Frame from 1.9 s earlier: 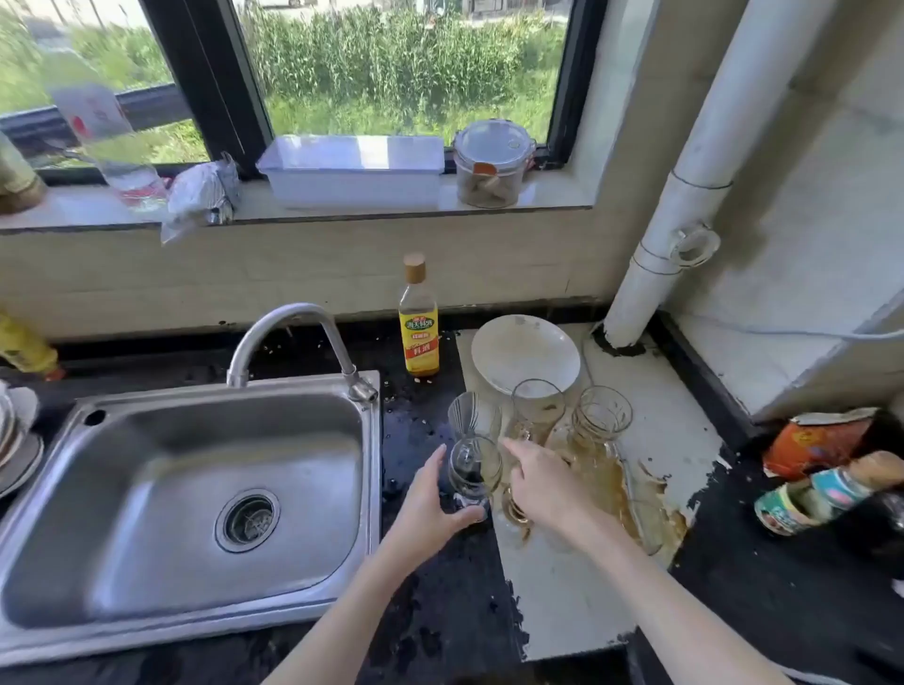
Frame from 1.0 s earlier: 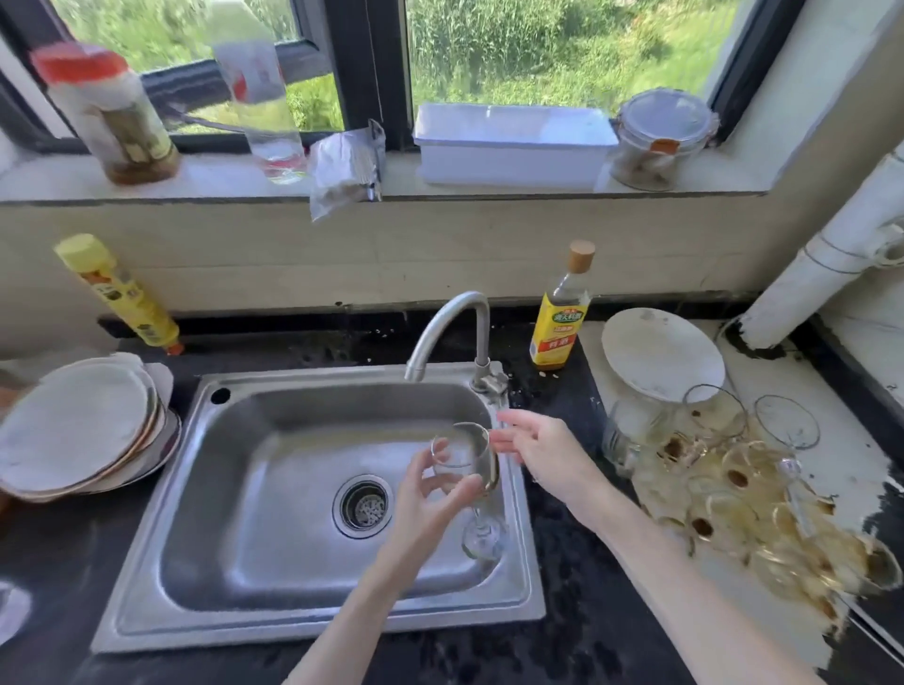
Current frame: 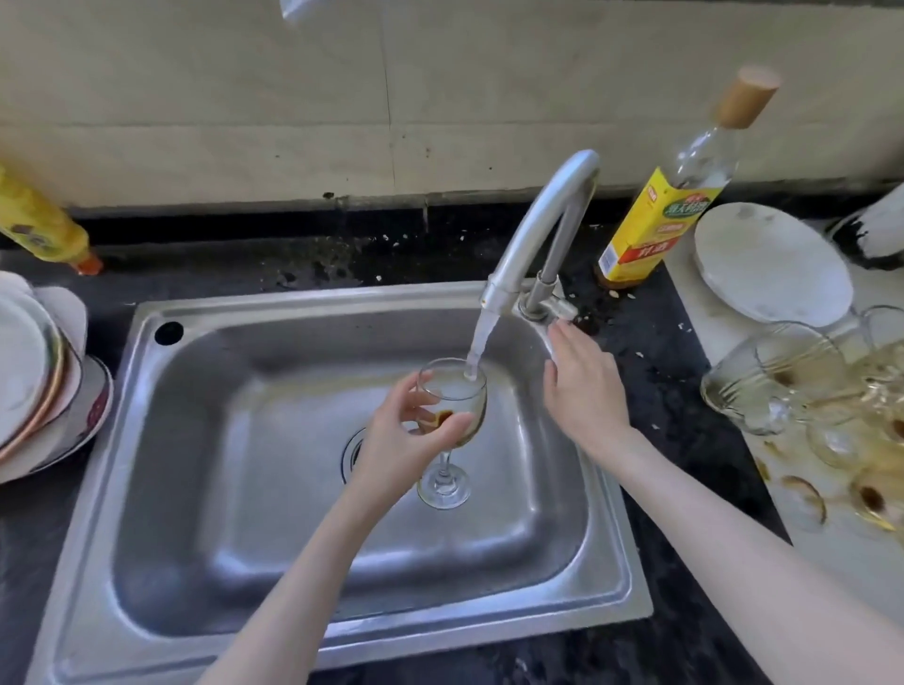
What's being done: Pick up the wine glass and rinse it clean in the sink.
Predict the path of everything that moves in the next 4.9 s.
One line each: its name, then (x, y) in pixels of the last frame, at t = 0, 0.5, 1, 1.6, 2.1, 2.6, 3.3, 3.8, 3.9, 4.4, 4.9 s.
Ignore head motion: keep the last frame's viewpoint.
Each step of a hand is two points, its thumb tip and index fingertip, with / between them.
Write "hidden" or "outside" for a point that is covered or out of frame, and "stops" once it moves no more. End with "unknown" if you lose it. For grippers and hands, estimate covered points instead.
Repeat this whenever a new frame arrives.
clear stemmed wine glass: (449, 419) (453, 441) (457, 464) (437, 427) (475, 442) (472, 456) (462, 474) (468, 451) (466, 449) (454, 443) (453, 446)
left hand: (471, 417)/(444, 375) (478, 439)/(449, 394) (442, 409)/(459, 454) (441, 385)/(407, 393) (469, 454)/(450, 413) (487, 462)/(451, 406) (437, 439)/(427, 445) (491, 439)/(448, 389) (482, 415)/(442, 388) (426, 377)/(420, 389) (420, 371)/(430, 399)
right hand: (554, 367)/(551, 331) (548, 383)/(551, 331) (487, 423)/(478, 441) (451, 392)/(431, 405) (500, 405)/(466, 423) (498, 404)/(440, 425) (465, 429)/(456, 466) (484, 391)/(437, 426) (481, 387)/(422, 424) (467, 387)/(408, 425) (463, 389)/(412, 415)

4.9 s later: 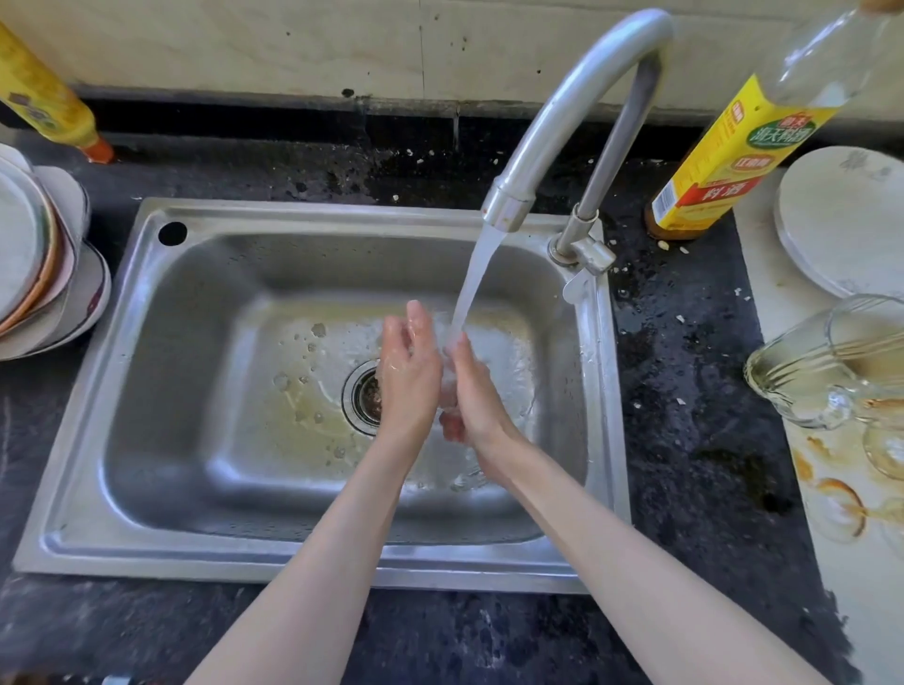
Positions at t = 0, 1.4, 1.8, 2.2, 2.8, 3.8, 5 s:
clear stemmed wine glass: (446, 388) (447, 383) (436, 374) (452, 381) (457, 382) (458, 392) (476, 359)
left hand: (419, 301)/(428, 334) (389, 325)/(426, 350) (392, 310)/(419, 323) (412, 321)/(440, 318) (433, 344)/(446, 354) (423, 352)/(442, 358) (438, 319)/(441, 317)
right hand: (466, 328)/(407, 349) (476, 341)/(429, 368) (450, 329)/(402, 368) (483, 344)/(429, 389) (489, 309)/(434, 359) (455, 315)/(442, 401) (501, 319)/(463, 355)

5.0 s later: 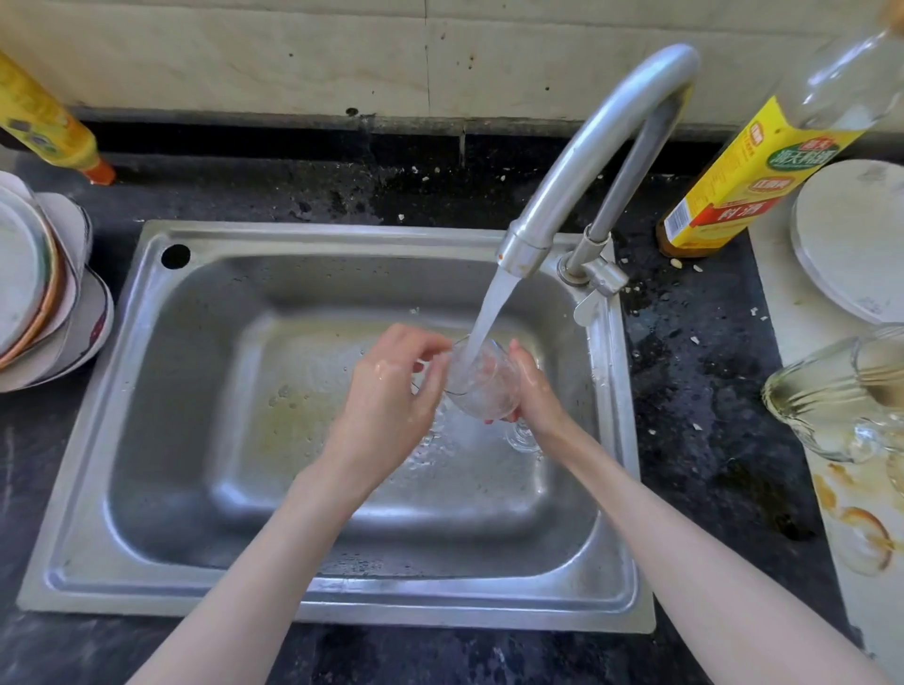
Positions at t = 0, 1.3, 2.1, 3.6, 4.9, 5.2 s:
clear stemmed wine glass: (486, 386) (461, 400) (454, 372) (397, 359) (404, 417) (398, 388)
left hand: (448, 350)/(450, 346) (466, 444)/(501, 429) (472, 384)/(447, 382) (365, 311)/(360, 333) (360, 377)/(363, 398) (396, 387)/(383, 408)
right hand: (510, 342)/(472, 379) (451, 338)/(431, 379) (464, 339)/(435, 372) (444, 385)/(451, 403) (474, 409)/(462, 423) (459, 400)/(457, 406)

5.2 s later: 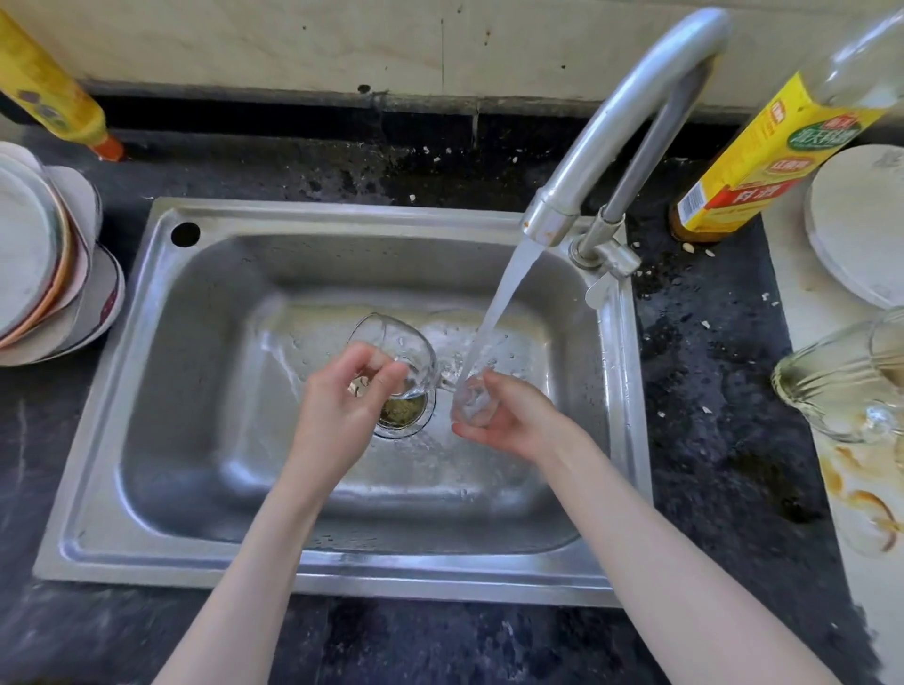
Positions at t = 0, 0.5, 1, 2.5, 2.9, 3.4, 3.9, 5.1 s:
clear stemmed wine glass: (410, 367) (404, 339) (480, 367) (517, 312) (502, 300) (512, 350) (530, 371) (771, 644)
metal faucet handle: (614, 268) (614, 268) (614, 268) (619, 250) stops
left hand: (410, 364)/(397, 385) (417, 356)/(401, 335) (520, 404)/(486, 307) (554, 348)/(521, 249) (549, 316)/(496, 239) (548, 378)/(489, 308) (519, 437)/(485, 364) (604, 662)/(568, 453)
right hand: (469, 382)/(467, 387) (457, 388)/(435, 381) (465, 408)/(445, 386) (658, 246)/(625, 244) (630, 277)/(611, 276) (518, 347)/(509, 356) (550, 330)/(534, 344) (819, 601)/(772, 538)

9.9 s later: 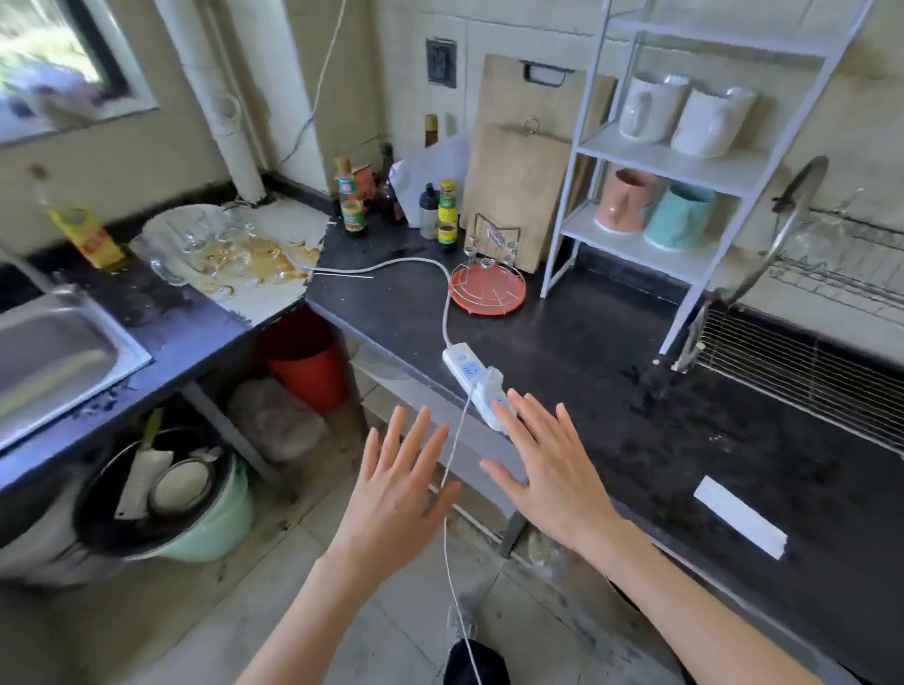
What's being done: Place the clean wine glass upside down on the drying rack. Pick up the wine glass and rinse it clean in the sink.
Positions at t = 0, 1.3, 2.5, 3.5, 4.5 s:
clear stemmed wine glass: hidden (177, 248) outside outside outside
metal faucet handle: (66, 295) (66, 295) (66, 295) (59, 287) (41, 283)
left hand: (459, 472)/(440, 432) (71, 287)/(74, 282) (9, 329)/outside outside outside
right hand: (483, 447)/(492, 409) (169, 264)/(172, 243) outside (39, 286)/(56, 274) (47, 311)/(48, 289)

